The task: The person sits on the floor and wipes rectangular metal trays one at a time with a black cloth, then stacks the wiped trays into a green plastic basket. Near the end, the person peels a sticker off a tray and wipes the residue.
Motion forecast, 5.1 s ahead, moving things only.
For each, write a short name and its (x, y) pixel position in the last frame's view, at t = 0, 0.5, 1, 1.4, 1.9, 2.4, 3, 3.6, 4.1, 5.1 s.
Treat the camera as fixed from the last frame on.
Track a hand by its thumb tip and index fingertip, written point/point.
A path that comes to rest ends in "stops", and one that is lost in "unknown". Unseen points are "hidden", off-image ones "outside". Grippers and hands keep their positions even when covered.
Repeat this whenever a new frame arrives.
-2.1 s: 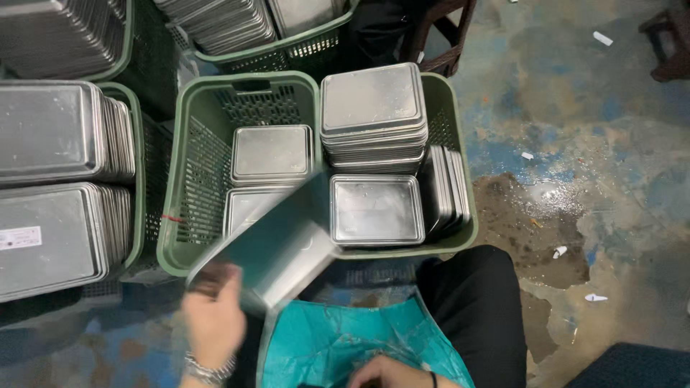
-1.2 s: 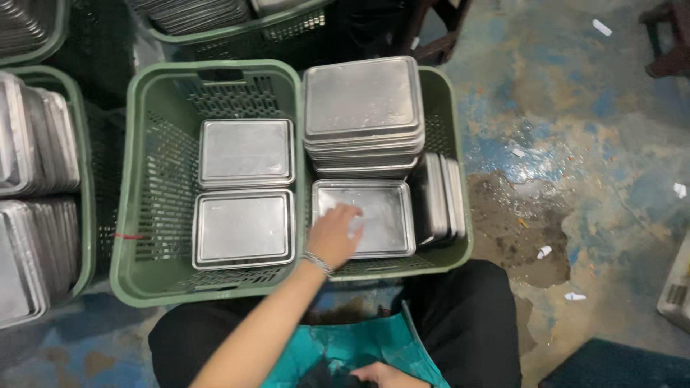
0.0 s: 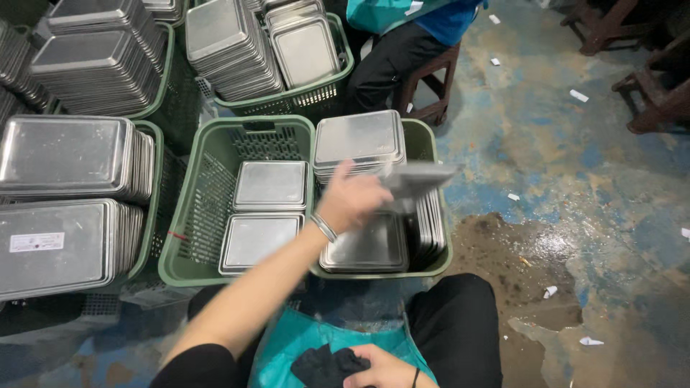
black cloth: (327, 366) (389, 368) (404, 329) outside outside outside outside outside (405, 371) (390, 379)
rectangular metal tray: (410, 183) (404, 233) (379, 359) (383, 352) (386, 345) (393, 340) (399, 347) (396, 349) (387, 355) (388, 352)
left hand: (370, 206)/(383, 201) (385, 231)/(372, 218) (360, 292)/(372, 287) (354, 293)/(368, 281) (354, 293)/(367, 279) (365, 294)/(379, 280) (369, 293)/(385, 280) (366, 294)/(379, 283) (364, 296)/(377, 283) (357, 296)/(374, 289)
right hand: (347, 387)/(333, 371) (400, 377)/(395, 347) (421, 367)/(428, 318) outside outside/(346, 385) (411, 321)/(444, 284) (387, 332)/(392, 296) outside (423, 377)/(430, 325) outside

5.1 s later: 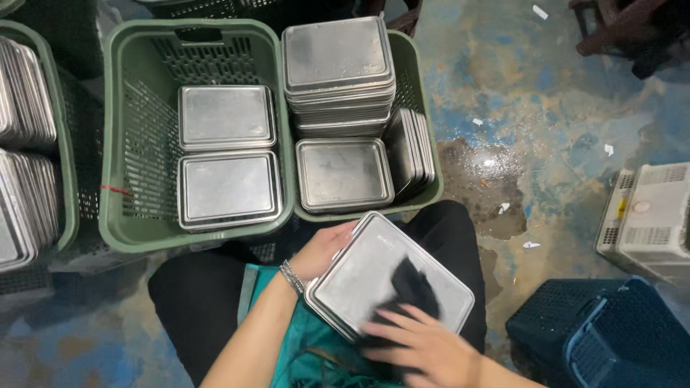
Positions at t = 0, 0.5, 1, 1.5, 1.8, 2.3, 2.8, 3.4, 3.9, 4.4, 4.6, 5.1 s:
black cloth: (401, 313) (436, 250) (359, 310) (374, 352) (418, 271) (345, 252) (394, 258) (344, 320) (336, 310) (331, 306) (330, 301) (331, 300)
rectangular metal tray: (388, 286) (402, 298) (367, 288) (371, 306) (384, 307) (380, 304) (386, 307) (233, 173) (228, 185) stops
left hand: (352, 236)/(367, 225) (368, 244)/(379, 225) (329, 189)/(369, 208) (340, 222)/(363, 224) (349, 223)/(371, 225) (319, 208)/(360, 220) (343, 227)/(365, 229) (201, 230)/(207, 198) (267, 209)/(257, 194) (337, 183)/(315, 153) (329, 175)/(305, 152) (320, 161)/(297, 139)
right hand: (402, 377)/(360, 342) (431, 238)/(420, 222) (374, 360)/(356, 349) (392, 344)/(383, 336) (426, 282)/(424, 267) (346, 265)/(341, 249) (414, 268)/(400, 256) (352, 326)/(345, 313) (339, 313)/(336, 301) (336, 311)/(331, 300) (332, 310)/(328, 300) (331, 307)/(327, 296)

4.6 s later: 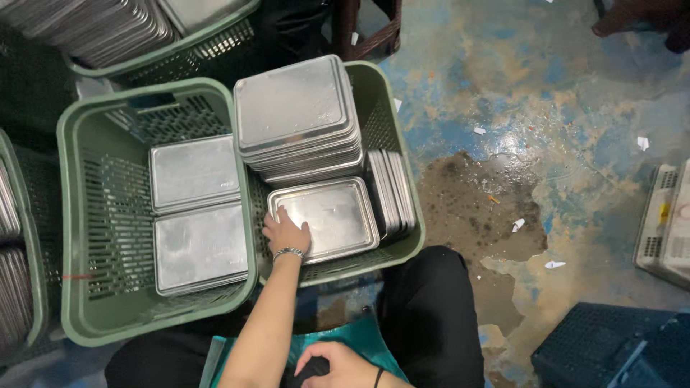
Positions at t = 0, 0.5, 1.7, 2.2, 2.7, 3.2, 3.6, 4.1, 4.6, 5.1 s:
black cloth: (308, 372) (308, 372) (316, 360) outside outside (430, 377) (450, 339) outside (365, 366) (328, 362)
rectangular metal tray: (323, 219) (323, 220) (392, 177) (360, 220) (378, 355) (374, 361) (380, 376) (336, 378) (347, 383) (357, 383)
white paper sticker: hidden hidden hidden (339, 200) (365, 310) (373, 320) (371, 344) hidden hidden hidden
left hand: (306, 223)/(279, 201) (294, 211)/(268, 191) (360, 234)/(364, 235) (340, 224)/(320, 201) (335, 296)/(350, 285) (335, 306)/(350, 289) (319, 325)/(336, 307) (291, 278)/(334, 282) (292, 294)/(327, 293) (293, 282)/(334, 289)
right hand: (305, 387)/(302, 374) (303, 387)/(299, 373) (313, 369)/(310, 354) outside (372, 382)/(362, 342) (412, 369)/(423, 326) (435, 319)/(421, 300) outside (362, 355)/(349, 339) outside/(305, 380)

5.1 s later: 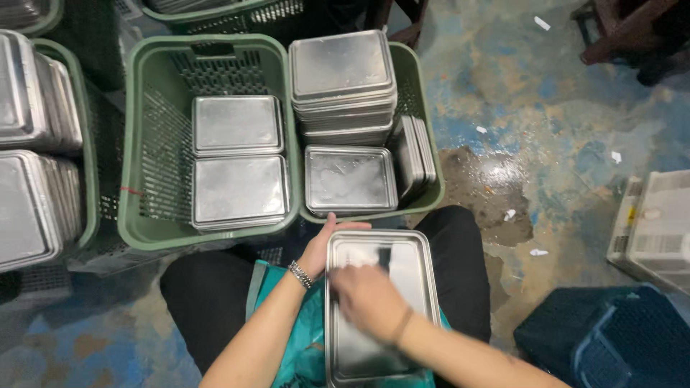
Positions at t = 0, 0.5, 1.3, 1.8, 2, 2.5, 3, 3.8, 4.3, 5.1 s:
black cloth: (361, 282) (421, 343) (539, 343) (373, 364) (385, 355) stops
rectangular metal tray: (382, 307) (388, 304) (403, 295) (402, 290) (400, 290) stops
left hand: (334, 214)/(367, 226) (348, 220)/(371, 226) (366, 216)/(377, 231) (362, 222)/(382, 217) (366, 224)/(386, 217) stops
right hand: (357, 300)/(345, 290) (443, 345)/(426, 346) (551, 300)/(542, 298) (361, 332)/(356, 314) (373, 275)/(380, 265) (365, 268)/(372, 259) (366, 271)/(379, 261) (372, 258)/(382, 253) (367, 270)/(375, 261) (370, 267)/(375, 259)

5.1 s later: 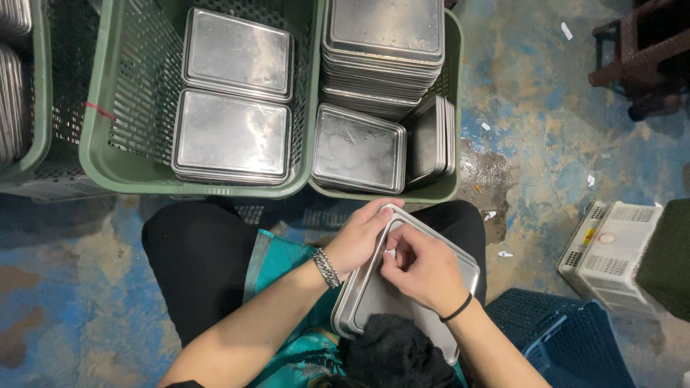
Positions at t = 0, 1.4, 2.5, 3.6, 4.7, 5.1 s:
white paper sticker: (390, 252) (401, 252) (396, 256) (394, 247) (400, 248) (406, 255)
left hand: (389, 210)/(404, 207) (392, 211)/(406, 202) (390, 212)/(402, 204) (390, 213)/(401, 201) (396, 213)/(406, 201) (402, 223)/(404, 202)
right hand: (387, 255)/(394, 249) (392, 268)/(399, 261) (390, 262)/(402, 255) (389, 261)/(396, 255) (397, 262)/(409, 262) (409, 259)/(416, 263)

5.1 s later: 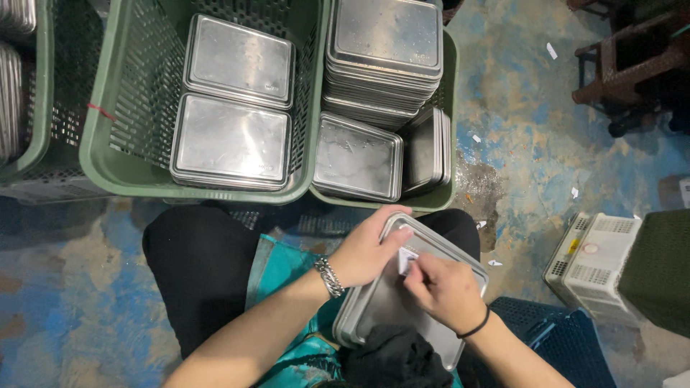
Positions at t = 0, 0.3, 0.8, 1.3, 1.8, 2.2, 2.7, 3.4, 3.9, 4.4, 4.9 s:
black cloth: (395, 359) (395, 359) (395, 359) (395, 359) (384, 355) (430, 282) (441, 279) (381, 247) (391, 240) (390, 244) (389, 249)
rectangular metal tray: (410, 291) (408, 292) (412, 303) (406, 298) (399, 294) (389, 297) (391, 283) (216, 89) (247, 59) stops
white paper sticker: (408, 262) (399, 251) (454, 295) (489, 275) hidden hidden hidden hidden hidden hidden hidden
left hand: (405, 230)/(406, 210) (404, 232)/(406, 214) (406, 247)/(406, 225) (394, 236)/(394, 221) (379, 218)/(388, 219) (380, 217)/(393, 218) (364, 207)/(378, 211) outside (266, 106)/(249, 87) (394, 195)/(408, 183) (405, 187)/(392, 176)
right hand: (410, 265)/(417, 270) (396, 265)/(406, 270) (478, 306)/(482, 316) (613, 319)/(642, 318) outside/(377, 358) (403, 331)/(408, 291) (424, 312)/(415, 289) (378, 240)/(378, 237) (381, 237)/(378, 239) (372, 243)/(368, 243) (369, 240)/(363, 242)

